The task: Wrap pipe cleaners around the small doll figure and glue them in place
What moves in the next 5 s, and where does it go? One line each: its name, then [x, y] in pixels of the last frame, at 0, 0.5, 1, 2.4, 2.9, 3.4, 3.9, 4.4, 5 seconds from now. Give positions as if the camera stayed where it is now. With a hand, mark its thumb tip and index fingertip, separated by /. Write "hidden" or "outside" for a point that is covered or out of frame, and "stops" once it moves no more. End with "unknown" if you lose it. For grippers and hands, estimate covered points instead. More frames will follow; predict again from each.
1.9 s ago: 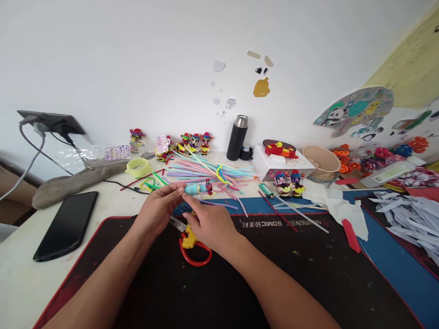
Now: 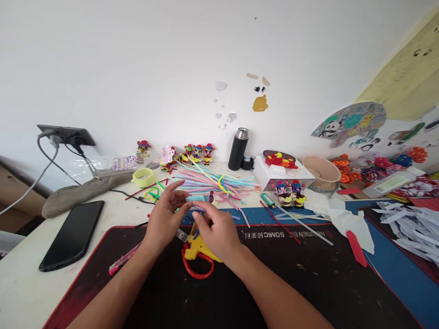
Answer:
left hand: [193, 202]/[185, 182] [194, 205]/[189, 183] [194, 204]/[189, 183] [194, 205]/[190, 184] [194, 205]/[191, 185] [194, 205]/[192, 185] [196, 206]/[193, 186] [193, 199]/[188, 185] [184, 192]/[182, 190]

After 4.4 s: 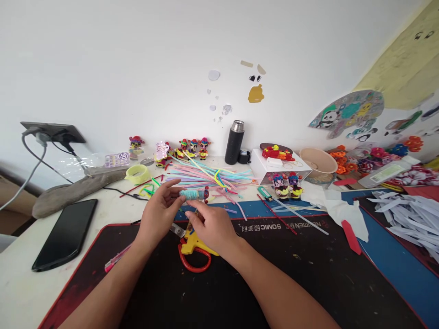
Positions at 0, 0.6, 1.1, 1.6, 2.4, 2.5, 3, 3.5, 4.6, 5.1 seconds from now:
small doll wrapped in light blue pipe cleaner: [195, 194] [191, 186] [200, 193] [201, 193] [187, 189] [185, 187] [188, 189] [188, 190] stops
left hand: [188, 195]/[182, 181] [178, 188]/[176, 186] [189, 196]/[191, 192] [197, 197]/[197, 192] [188, 193]/[186, 197] [186, 192]/[185, 195] [190, 196]/[189, 198] [192, 199]/[189, 199] [192, 199]/[190, 198] [192, 197]/[186, 199]
right hand: [188, 213]/[185, 200] [188, 208]/[186, 201] [196, 197]/[194, 202] [195, 196]/[200, 203] [195, 197]/[195, 204] [193, 199]/[194, 204] [191, 201]/[195, 207] unknown

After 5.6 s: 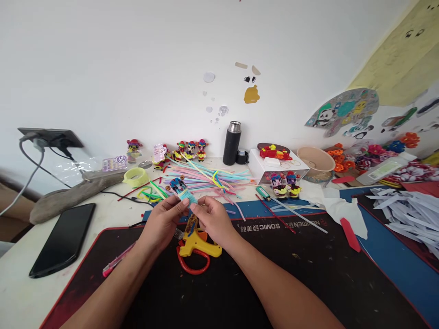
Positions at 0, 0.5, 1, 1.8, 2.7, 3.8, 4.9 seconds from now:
left hand: [191, 200]/[187, 202] [192, 201]/[189, 202] [193, 202]/[192, 203] [198, 211]/[190, 210] [198, 208]/[195, 204] [194, 205]/[195, 201] [188, 202]/[190, 200]
right hand: [189, 203]/[197, 209] [190, 202]/[197, 209] [195, 197]/[201, 211] [195, 197]/[202, 210] [193, 198]/[200, 210] [190, 201]/[199, 211] [194, 198]/[194, 213]

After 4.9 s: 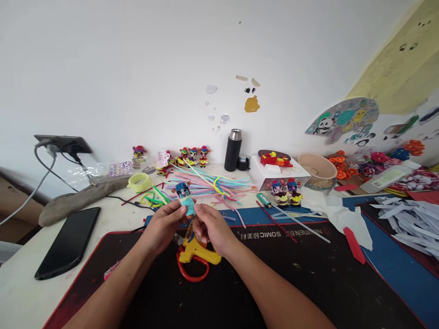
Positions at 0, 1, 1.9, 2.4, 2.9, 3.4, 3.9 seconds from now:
small doll wrapped in light blue pipe cleaner: [185, 199] [175, 194] [179, 196] [182, 198] [183, 199] [178, 197] [179, 197]
left hand: [189, 208]/[191, 206] [178, 200]/[180, 198] [181, 202]/[182, 201] [182, 205]/[186, 203] [183, 209]/[188, 205] [182, 205]/[183, 202] [184, 205]/[185, 202]
right hand: [194, 204]/[194, 218] [200, 199]/[206, 217] [195, 203]/[200, 216] [192, 207]/[198, 214] [192, 207]/[199, 216] [197, 201]/[196, 213] [189, 210]/[193, 212]

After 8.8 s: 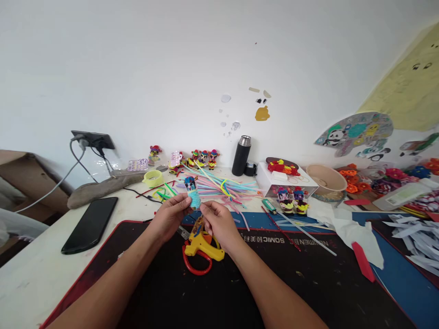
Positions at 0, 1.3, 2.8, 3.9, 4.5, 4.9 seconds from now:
left hand: [192, 199]/[192, 199] [188, 196]/[190, 197] [193, 200]/[192, 196] [192, 199]/[191, 197] [198, 202]/[195, 202] [200, 204]/[197, 201]

